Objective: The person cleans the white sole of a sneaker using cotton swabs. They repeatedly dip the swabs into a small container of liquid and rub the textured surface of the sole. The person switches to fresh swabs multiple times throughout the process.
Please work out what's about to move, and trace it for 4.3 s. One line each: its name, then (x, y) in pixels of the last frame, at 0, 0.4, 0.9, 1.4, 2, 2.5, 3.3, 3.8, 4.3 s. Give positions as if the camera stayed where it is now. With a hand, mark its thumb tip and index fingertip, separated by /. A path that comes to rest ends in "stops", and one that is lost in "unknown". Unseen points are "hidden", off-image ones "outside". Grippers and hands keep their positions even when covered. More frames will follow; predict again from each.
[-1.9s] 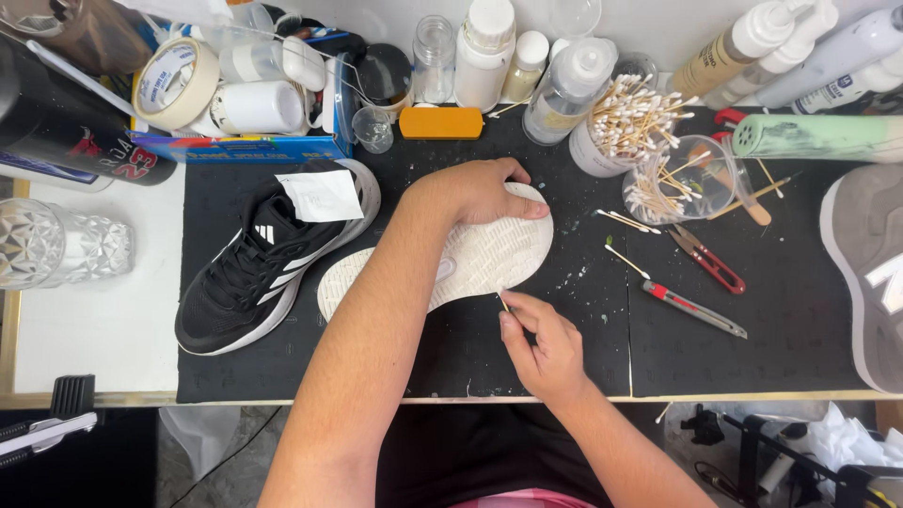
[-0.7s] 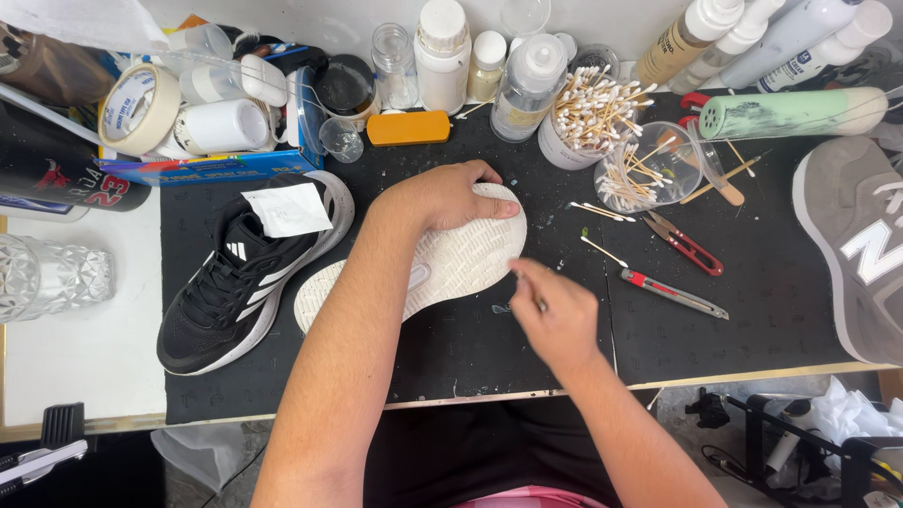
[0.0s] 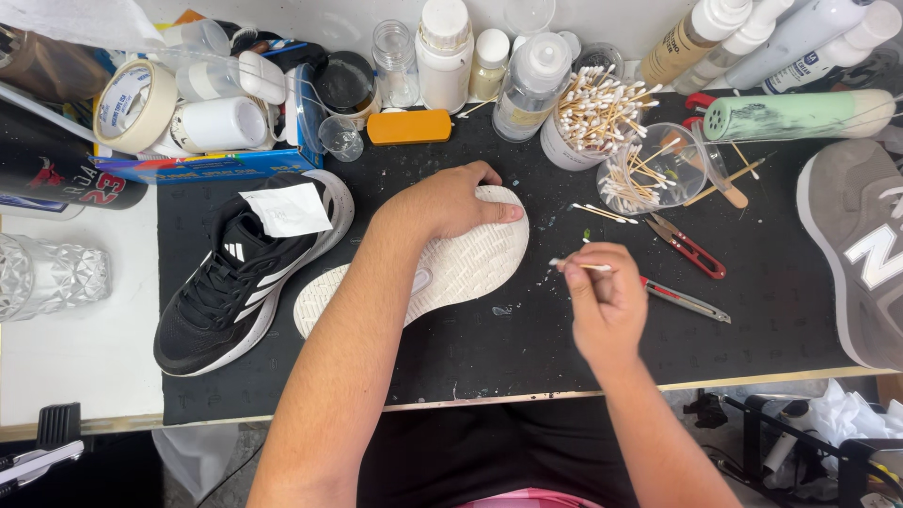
wooden cotton swab: (581, 265) (627, 119) (588, 59) (535, 264) (530, 275) (533, 277) (508, 286) (512, 292) (509, 281)
right hand: (572, 268)/(579, 262) (610, 116)/(622, 109) (585, 58)/(589, 64) (533, 265)/(527, 246) (520, 280)/(521, 269) (522, 280)/(525, 276) (499, 288)/(504, 286) stops

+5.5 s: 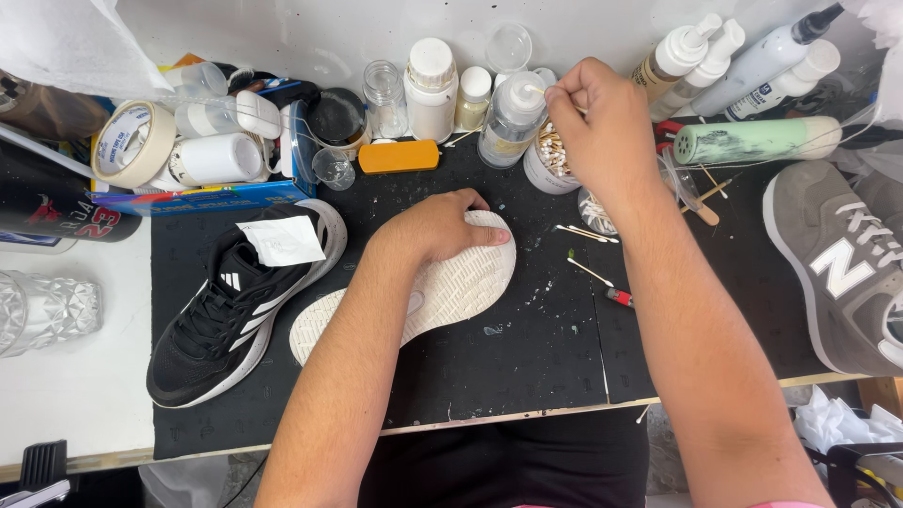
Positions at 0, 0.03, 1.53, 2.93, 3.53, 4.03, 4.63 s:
wooden cotton swab: (562, 97) (560, 100) (488, 307) (484, 304) (486, 308) (487, 300) (488, 311)
right hand: (551, 91)/(559, 103) (552, 93)/(559, 105) (484, 313)/(483, 306) (479, 310)/(478, 303) (481, 314)/(481, 309) (482, 303)/(479, 304) (481, 314)/(481, 313)

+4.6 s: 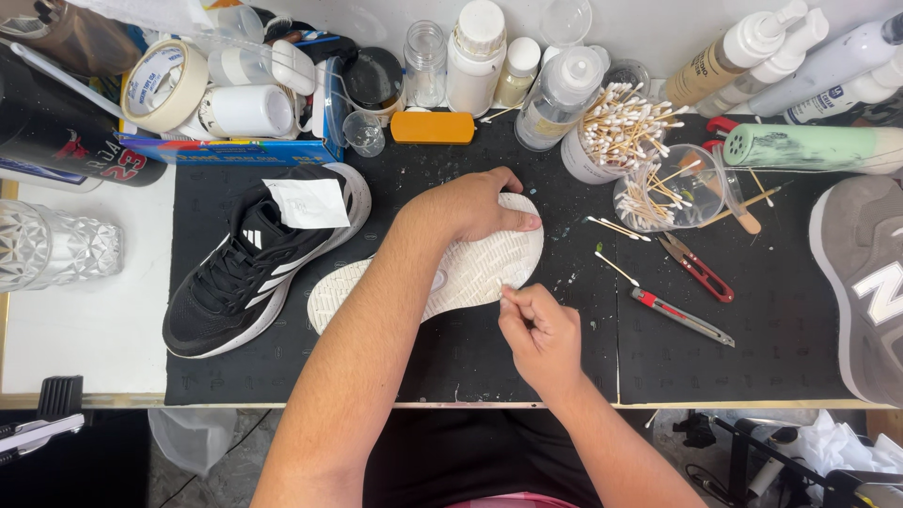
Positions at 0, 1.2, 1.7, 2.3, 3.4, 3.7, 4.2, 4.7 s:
sneaker with white textured sole: (430, 268) (429, 271) (440, 291) (468, 285) stops
wooden cotton swab: (512, 299) (532, 304) (616, 331) (781, 154) hidden hidden hidden hidden
left hand: (539, 227)/(514, 188) (531, 229)/(505, 192) (502, 271)/(490, 227) (571, 246)/(572, 207) (624, 77)/(614, 38) stops
right hand: (504, 301)/(505, 300) (532, 309)/(531, 288) (607, 333)/(609, 324) (768, 157)/(792, 144) (619, 300)/(641, 270) (610, 306)/(628, 278) (683, 243)/(731, 211) (646, 168)/(663, 158)

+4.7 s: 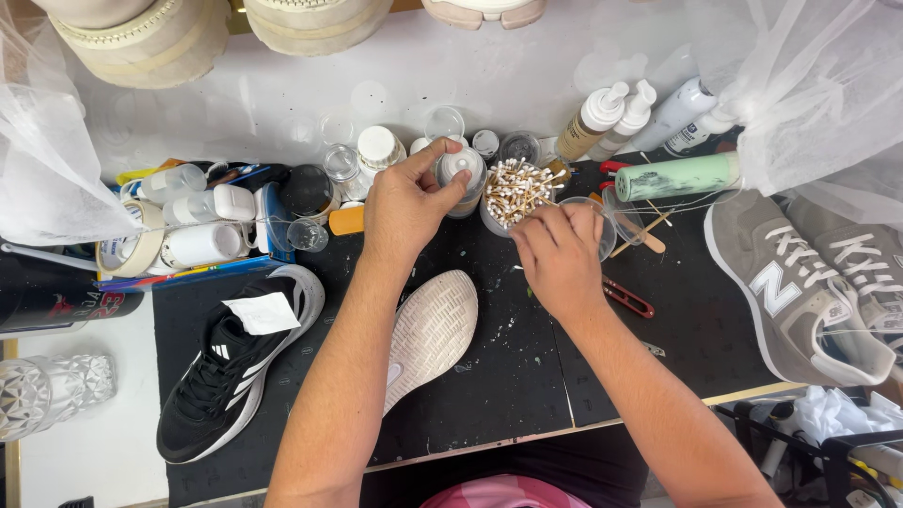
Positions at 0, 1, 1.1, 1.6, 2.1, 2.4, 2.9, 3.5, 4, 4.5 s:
wooden cotton swab: hidden hidden hidden hidden hidden hidden (551, 293) (542, 249) (531, 196) (492, 176)
left hand: (467, 181)/(455, 148) (469, 181)/(458, 152) (468, 181)/(457, 151) (468, 183)/(458, 156) (471, 181)/(459, 150) (473, 181)/(458, 151) (433, 347)/(440, 283) (429, 318)/(407, 277) stops
right hand: (511, 237)/(519, 229) (546, 260)/(548, 257) (527, 304)/(530, 302) (515, 341)/(518, 334) (520, 304)/(523, 294) (564, 291)/(566, 283) (558, 299)/(566, 296) (520, 331)/(511, 306) (518, 204)/(517, 203) (494, 184)/(497, 180)

